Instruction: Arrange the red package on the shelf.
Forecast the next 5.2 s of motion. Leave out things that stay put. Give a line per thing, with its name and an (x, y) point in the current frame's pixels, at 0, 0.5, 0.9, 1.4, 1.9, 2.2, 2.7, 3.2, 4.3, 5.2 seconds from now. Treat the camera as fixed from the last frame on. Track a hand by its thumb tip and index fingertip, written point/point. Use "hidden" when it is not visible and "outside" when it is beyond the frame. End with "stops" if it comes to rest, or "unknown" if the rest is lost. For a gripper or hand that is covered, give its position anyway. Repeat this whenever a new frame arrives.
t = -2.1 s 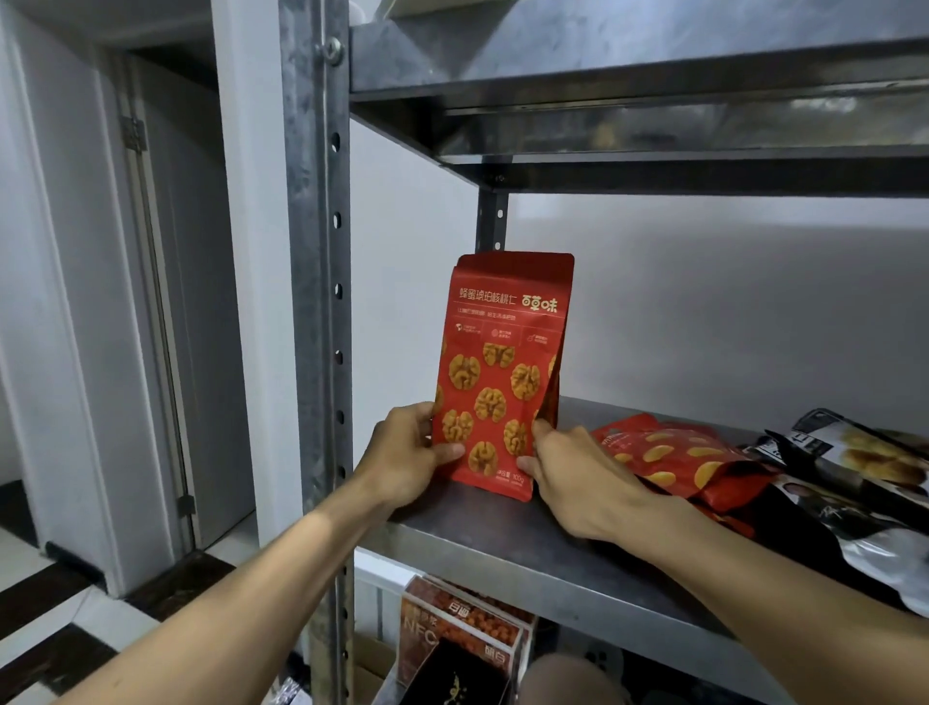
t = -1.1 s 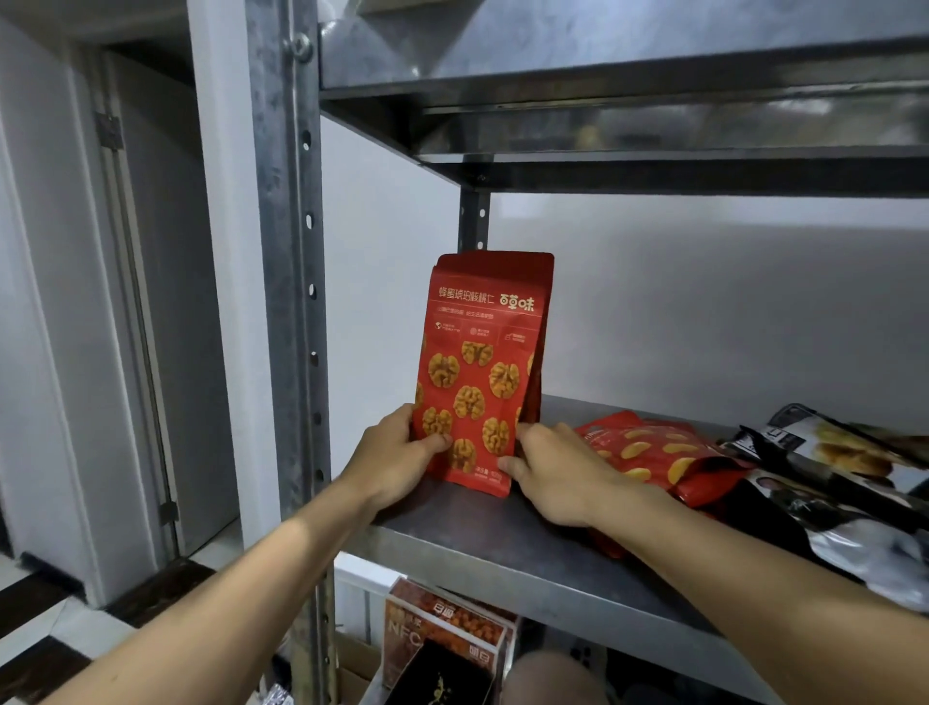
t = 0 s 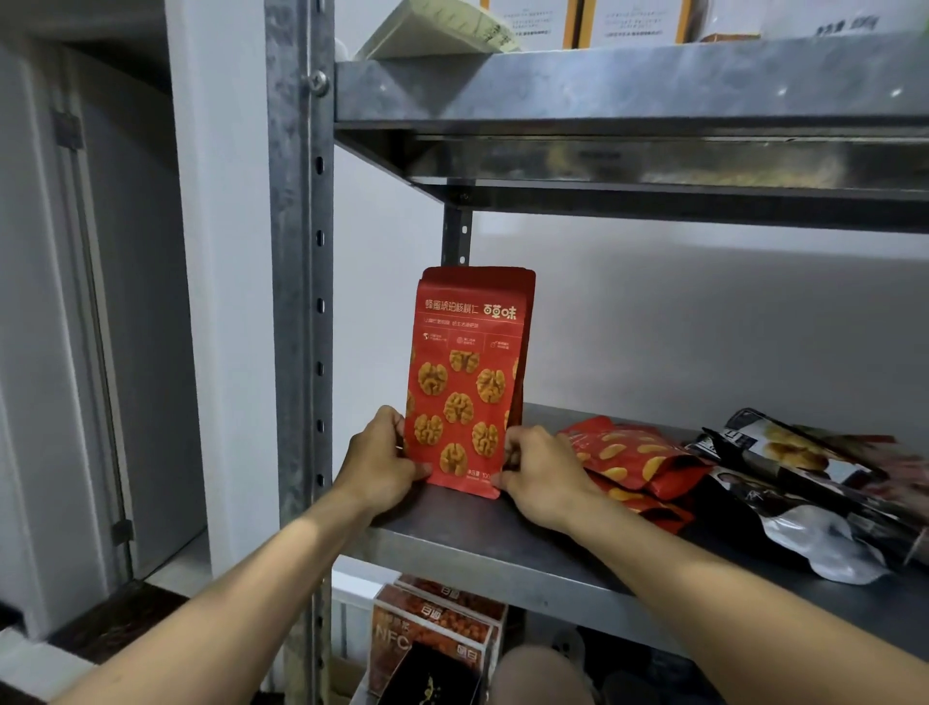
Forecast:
red walnut pouch: (464, 382) (488, 384) (473, 387) (472, 386) (473, 387) (469, 389) (475, 385) (473, 387) (533, 373) (470, 383)
left hand: (432, 461)/(409, 438) (442, 421)/(439, 430) (436, 431)/(443, 435) (442, 453)/(435, 420) (437, 437)/(434, 426) (435, 440)/(439, 430) (445, 435)/(432, 421) (417, 470)/(410, 451) (451, 418)/(444, 432) (440, 463)/(432, 419)
right hand: (494, 472)/(497, 467) (484, 468)/(491, 468) (491, 459)/(507, 465) (490, 464)/(502, 462) (486, 461)/(495, 442) (489, 462)/(496, 442) (486, 461)/(516, 456) (491, 473)/(499, 463) (493, 465)/(497, 443) (482, 470)/(494, 456)

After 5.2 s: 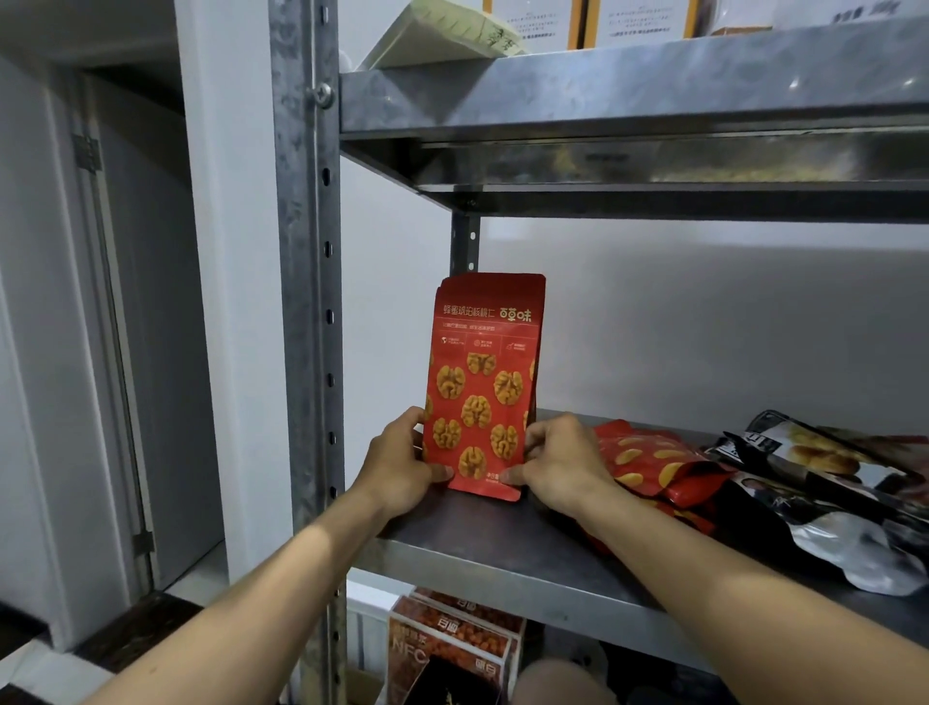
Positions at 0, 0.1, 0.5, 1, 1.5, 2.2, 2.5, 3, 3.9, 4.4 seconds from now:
red walnut pouch: (482, 390) (482, 390) (491, 386) (479, 386) (488, 384) (479, 383) (488, 384) (497, 391) (531, 389) (531, 389)
red chestnut pouch: (658, 462) (658, 462) (658, 462) (658, 462) (658, 462) (658, 462) (658, 462) (658, 462) (722, 468) (688, 382)
left hand: (453, 471)/(443, 427) (458, 470)/(443, 426) (457, 445)/(441, 420) (446, 461)/(424, 439) (461, 456)/(434, 431) (442, 473)/(424, 442) (459, 447)/(430, 422) (463, 389)/(437, 368) (668, 438)/(635, 445) (656, 388)/(632, 394)
right hand: (495, 478)/(507, 464) (490, 476)/(514, 466) (491, 470)/(518, 456) (493, 479)/(514, 462) (486, 475)/(515, 452) (489, 485)/(507, 454) (505, 445)/(542, 427) (553, 422)/(590, 394) (688, 475)/(723, 451) (666, 409)/(711, 399)

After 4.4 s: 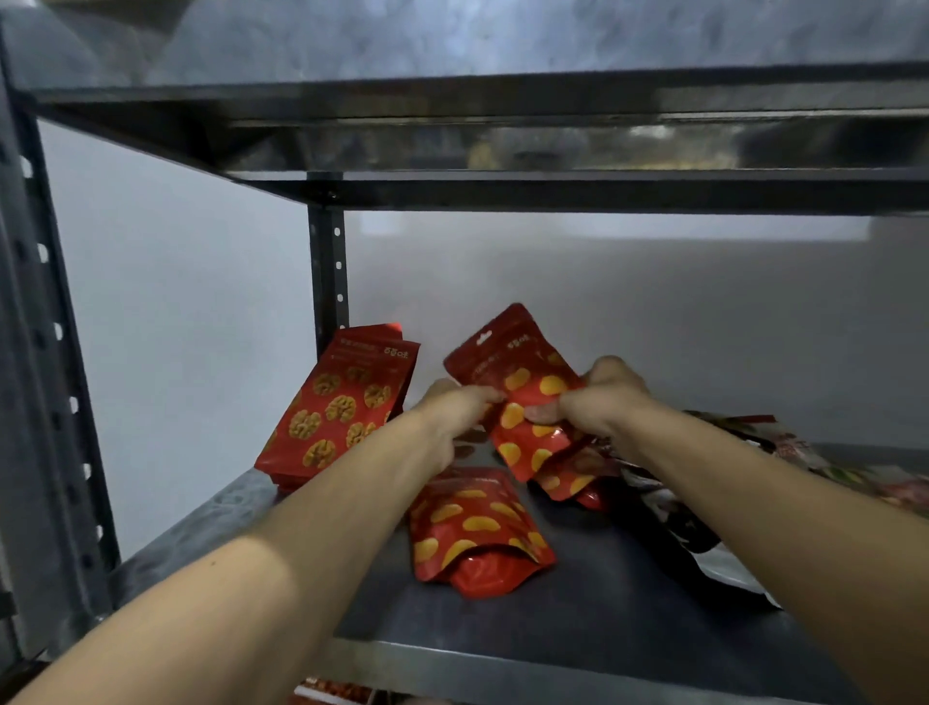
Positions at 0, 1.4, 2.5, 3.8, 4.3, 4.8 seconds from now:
red chestnut pouch: (520, 385) (476, 391) (480, 333) stops
red chestnut pouch: (476, 529) (476, 529) (474, 421) (472, 399) stops
red chestnut pouch: (578, 474) (578, 474) (578, 474) (562, 465) (599, 457) (689, 401)
left hand: (506, 391)/(490, 397) (459, 403)/(447, 403) (442, 384)/(428, 361) (519, 449)/(519, 467) (560, 469)/(547, 467) (587, 440)/(584, 397)
right hand: (514, 413)/(564, 397) (499, 423)/(536, 412) (463, 432)/(513, 402) (549, 469)/(575, 448) (580, 463)/(598, 464) (586, 463)/(604, 428)

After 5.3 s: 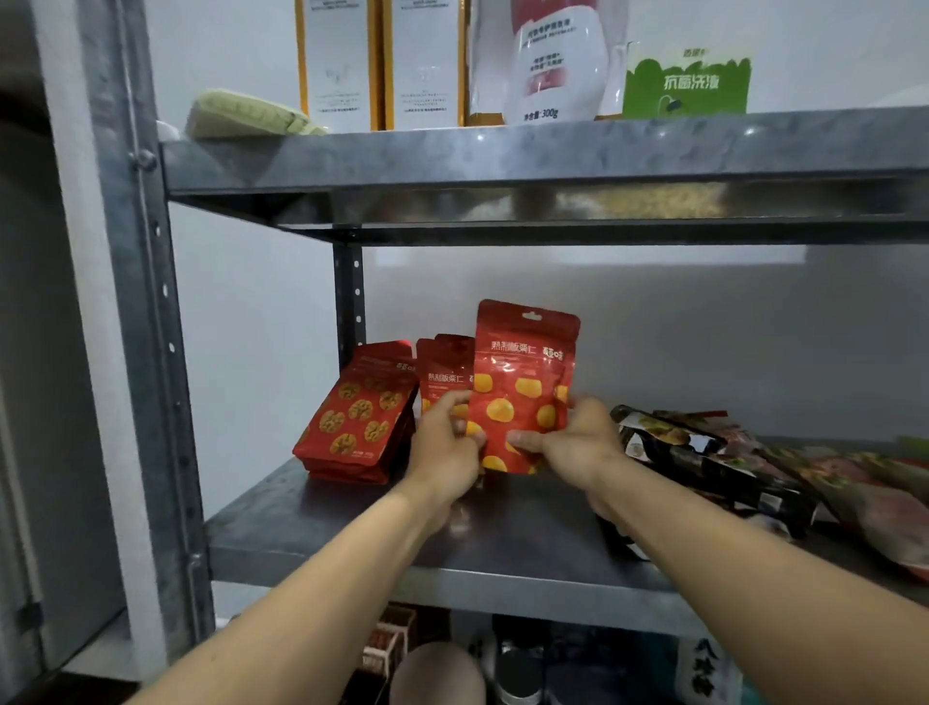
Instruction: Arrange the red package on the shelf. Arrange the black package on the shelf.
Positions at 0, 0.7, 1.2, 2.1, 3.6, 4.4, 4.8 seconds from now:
red chestnut pouch: (520, 388) (445, 434) stops
black and white chestnut pouch: (668, 432) (668, 432) (668, 432) (668, 432) (673, 432) (572, 384) (564, 398)
left hand: (482, 427)/(484, 392) (431, 472)/(412, 449) (435, 475)/(413, 435) (532, 462)/(500, 410) (627, 439)/(615, 443) (546, 408)/(532, 336) (539, 422)/(531, 354)
right hand: (497, 439)/(531, 407) (439, 476)/(476, 434) (436, 485)/(478, 434) (589, 485)/(619, 428) (683, 449)/(689, 420) (574, 415)/(588, 396) (559, 437)/(564, 412)

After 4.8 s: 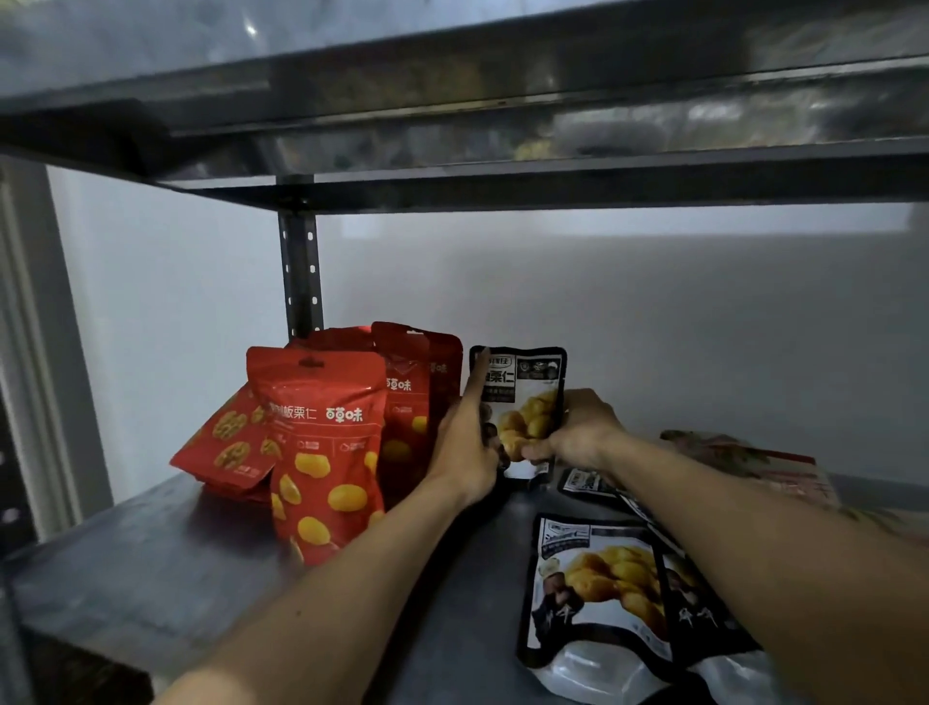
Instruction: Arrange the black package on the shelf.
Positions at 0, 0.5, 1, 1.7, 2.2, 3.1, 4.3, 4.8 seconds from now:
black and white chestnut pouch: (518, 411) (523, 414) (514, 368) stops
black and white chestnut pouch: (646, 519) (646, 519) (646, 519) (683, 513) (570, 425) (504, 438) (513, 362) (513, 362)
black and white chestnut pouch: (598, 599) (598, 599) (598, 599) (598, 599) (598, 599) (598, 599) (586, 613) (652, 624)
left hand: (491, 438)/(484, 350) (491, 451)/(497, 355) (563, 425)/(544, 449) (629, 440)/(643, 463) (535, 344)/(550, 347) (484, 433)/(448, 343) (498, 509)/(505, 515) (625, 614)/(581, 537)
right hand: (515, 460)/(530, 425) (537, 449)/(570, 404) (602, 458)/(630, 449) (647, 443)/(657, 467) (589, 429)/(611, 338) (514, 448)/(544, 347) (540, 593)/(611, 550) (613, 613)/(665, 577)

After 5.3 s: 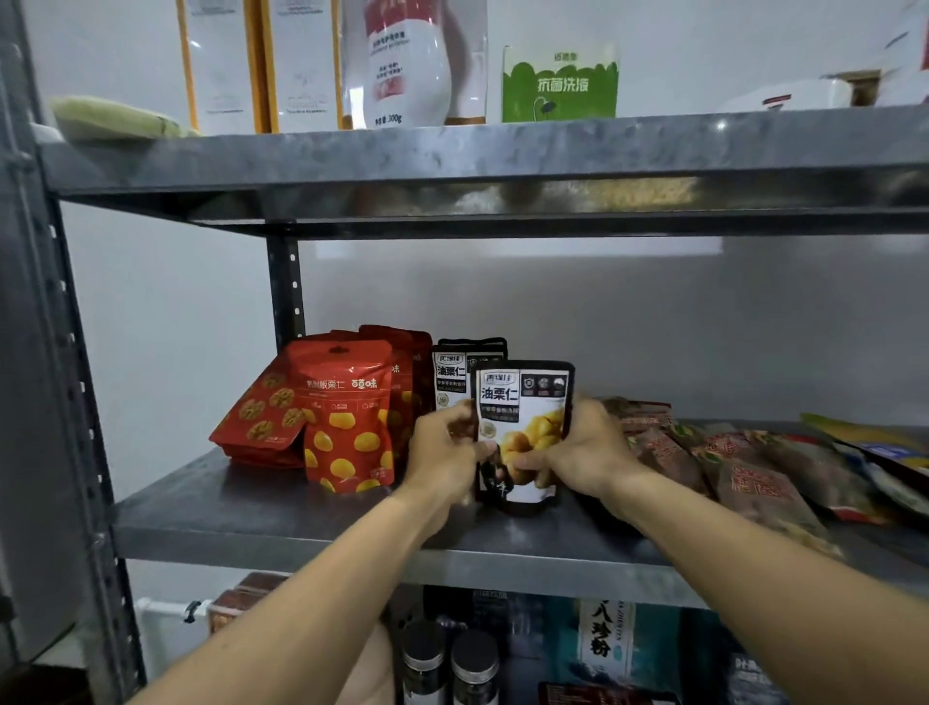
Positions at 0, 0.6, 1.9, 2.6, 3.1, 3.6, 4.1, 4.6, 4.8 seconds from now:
black and white chestnut pouch: (521, 433) (472, 411) (471, 399) (469, 347) stops
black and white chestnut pouch: (602, 516) (602, 516) (602, 516) (624, 499) (563, 427) (468, 414) (462, 411) (460, 415) (465, 401)
left hand: (492, 445)/(501, 416) (467, 426)/(461, 400) (470, 418)/(447, 386) (609, 471)/(573, 488) (536, 452)/(520, 445) (449, 461)/(440, 404) (445, 454)/(417, 385) (445, 465)/(406, 401) (498, 455)/(486, 430)
right hand: (513, 470)/(531, 439) (469, 445)/(475, 413) (468, 438)/(500, 394) (609, 475)/(632, 484) (547, 456)/(584, 421) (456, 465)/(494, 422) (457, 467)/(505, 408) (542, 464)/(574, 393) (570, 465)/(592, 398)

